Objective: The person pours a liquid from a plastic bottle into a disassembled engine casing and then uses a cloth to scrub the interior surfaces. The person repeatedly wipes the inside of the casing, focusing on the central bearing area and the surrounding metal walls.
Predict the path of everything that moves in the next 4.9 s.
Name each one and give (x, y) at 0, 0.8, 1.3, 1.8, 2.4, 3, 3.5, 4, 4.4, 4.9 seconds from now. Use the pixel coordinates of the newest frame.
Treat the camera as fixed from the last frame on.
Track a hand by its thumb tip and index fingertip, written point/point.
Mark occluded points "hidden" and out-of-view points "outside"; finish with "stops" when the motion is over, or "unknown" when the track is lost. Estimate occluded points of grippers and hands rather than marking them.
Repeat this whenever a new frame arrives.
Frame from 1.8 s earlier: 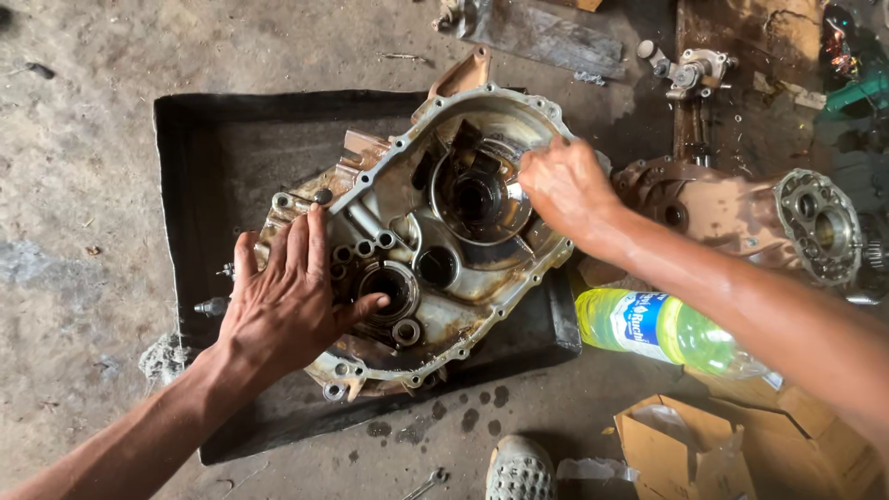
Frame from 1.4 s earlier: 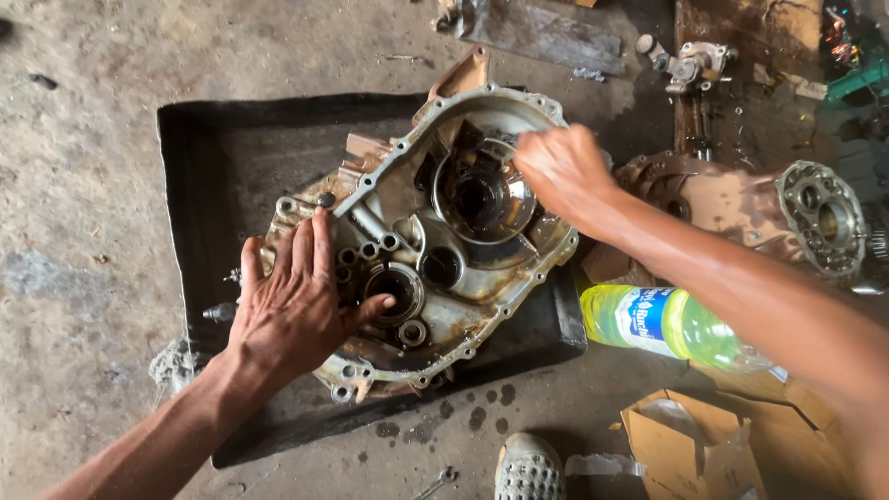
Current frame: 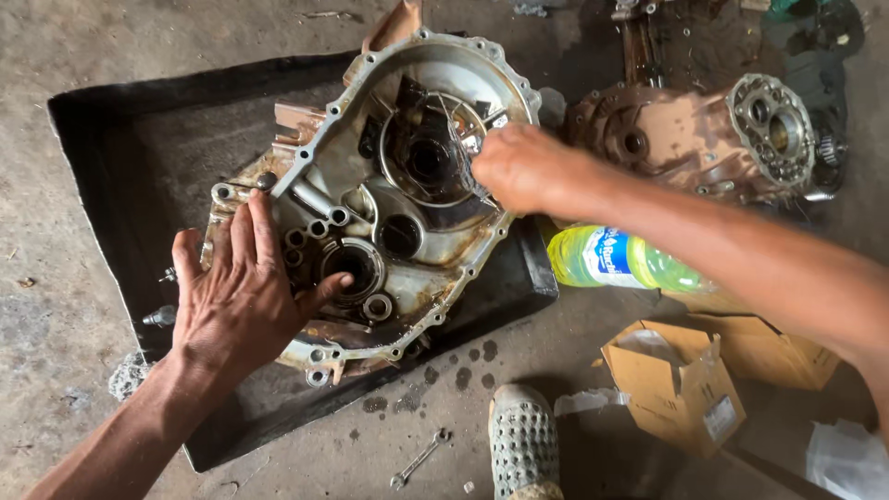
dark gray scrubbing cloth: (479, 189) (490, 214) (418, 220) (436, 209) (392, 154) (433, 200) (400, 161) (405, 152) (409, 151) (414, 148)
right hand: (492, 178)/(495, 180) (508, 210)/(487, 213) (431, 222)/(421, 217) (466, 223)/(449, 223) (398, 160)/(392, 144) (441, 211)/(428, 200) (387, 167)/(395, 143) (400, 168)/(399, 158) (460, 125)/(452, 119) (408, 116)/(405, 112)

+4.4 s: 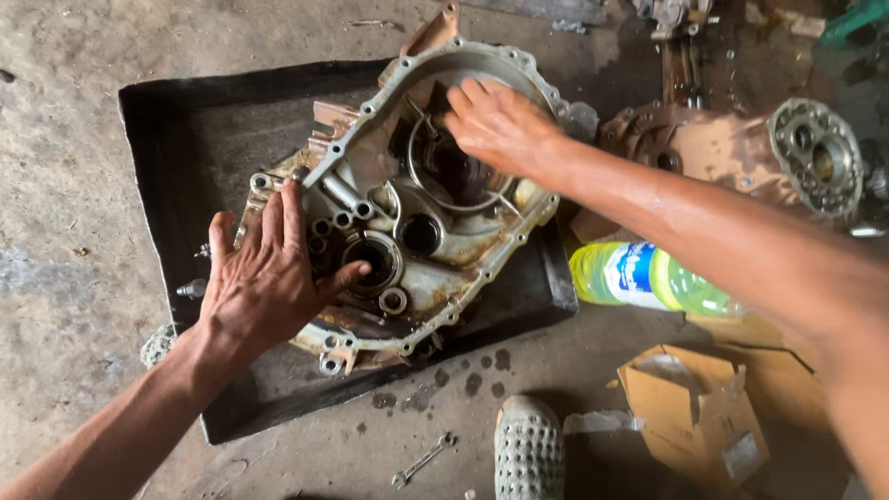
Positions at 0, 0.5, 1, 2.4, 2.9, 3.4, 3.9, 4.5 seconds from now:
dark gray scrubbing cloth: (443, 146) (448, 144) (454, 141) (416, 118) (408, 136) (418, 102) (405, 137) (415, 149)
right hand: (495, 125)/(487, 118) (446, 112)/(443, 108) (482, 157)/(485, 158) (432, 130)/(416, 96) (428, 121)/(407, 106) (428, 113)/(427, 88) (406, 166)/(416, 140) (442, 189)/(429, 164)

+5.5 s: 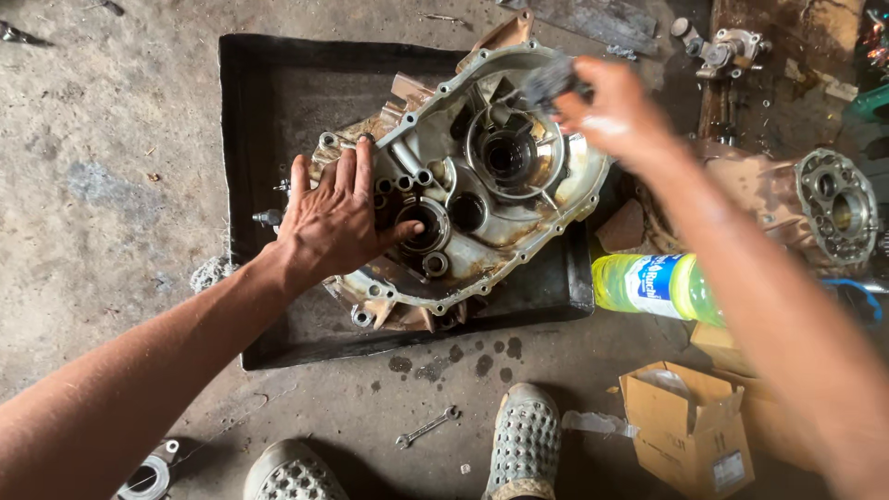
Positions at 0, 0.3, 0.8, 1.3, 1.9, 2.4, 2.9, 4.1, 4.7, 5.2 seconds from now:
dark gray scrubbing cloth: (550, 83) (473, 117) (470, 134) (468, 136) (466, 133) (514, 120) (563, 106) (478, 156) (494, 142) (494, 112)
right hand: (560, 107)/(560, 83) (485, 158)/(476, 131) (480, 155)/(491, 147) (494, 144)/(500, 140) (482, 158)/(485, 153) (486, 150)/(489, 142) (572, 129)/(565, 100) (493, 169)/(495, 164) (497, 147)/(496, 136) (501, 127)/(501, 100)

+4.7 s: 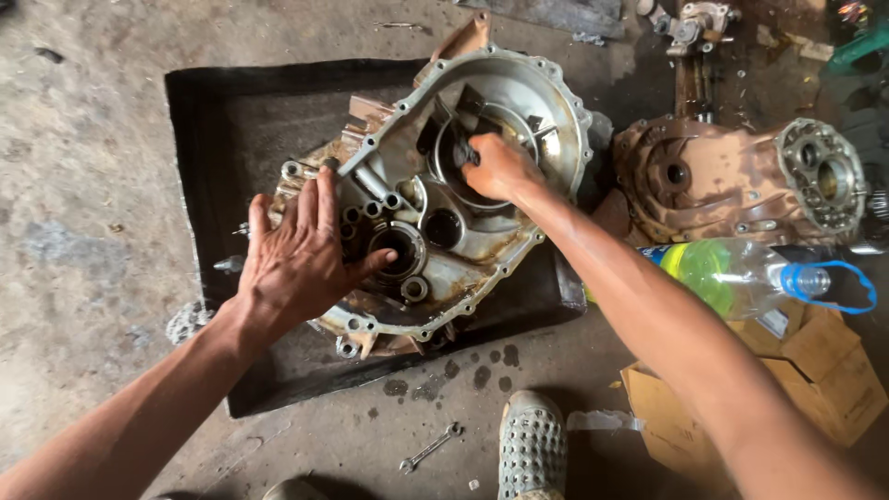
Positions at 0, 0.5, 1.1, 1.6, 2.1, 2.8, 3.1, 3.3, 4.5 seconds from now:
dark gray scrubbing cloth: (465, 153) (461, 123) hidden hidden (480, 188) (496, 175) (475, 143) (477, 160) (490, 180)
right hand: (468, 159)/(467, 147) (470, 137)/(467, 110) (501, 168)/(487, 142) (500, 176)/(498, 172) (501, 194)/(495, 195) (526, 167)/(524, 171) (469, 157)/(481, 139) (480, 173)/(473, 160) (491, 186)/(480, 175)

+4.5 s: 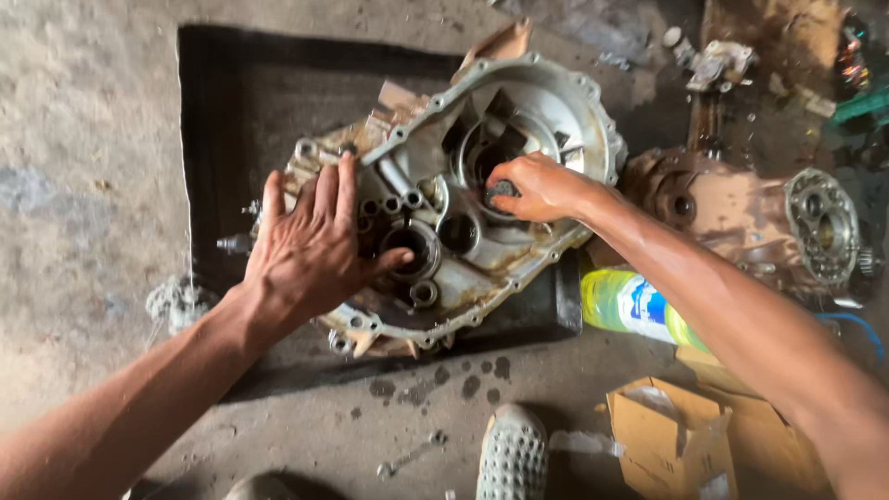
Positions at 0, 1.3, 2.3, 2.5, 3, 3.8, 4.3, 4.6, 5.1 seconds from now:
dark gray scrubbing cloth: (501, 190) (503, 190) (553, 174) (501, 186) (508, 194) (507, 203) (509, 167) (505, 202) (497, 201)
right hand: (502, 197)/(492, 184) (498, 187)/(493, 173) (548, 187)/(539, 170) (500, 201)/(494, 193) (514, 209)/(499, 196) (514, 212)/(499, 198) (550, 160)/(521, 159) (505, 208)/(488, 194) (540, 212)/(507, 210)

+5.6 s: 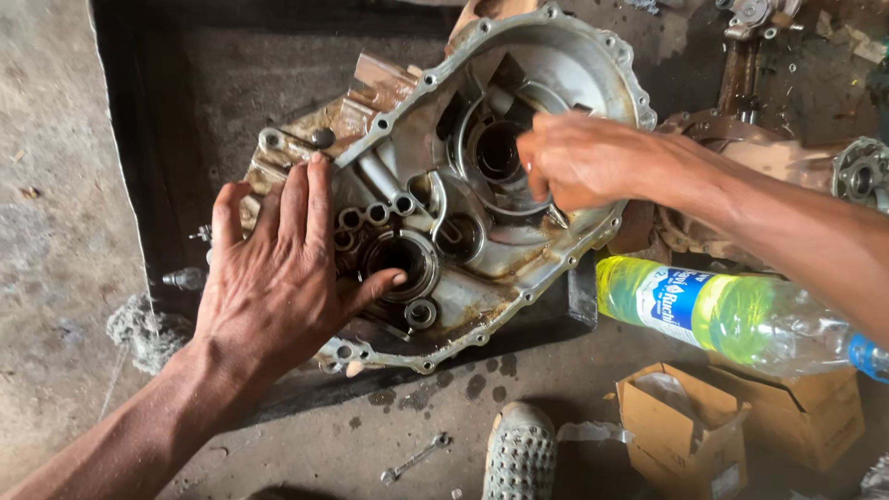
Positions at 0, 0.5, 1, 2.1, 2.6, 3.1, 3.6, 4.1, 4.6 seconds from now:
right hand: (566, 182)/(553, 188) (520, 210)/(503, 194) (526, 196)/(500, 178) (551, 165)/(546, 157) (554, 150)/(550, 137) (549, 123)/(543, 104) (540, 123)/(535, 105) (553, 143)/(543, 97) (565, 142)/(566, 131)

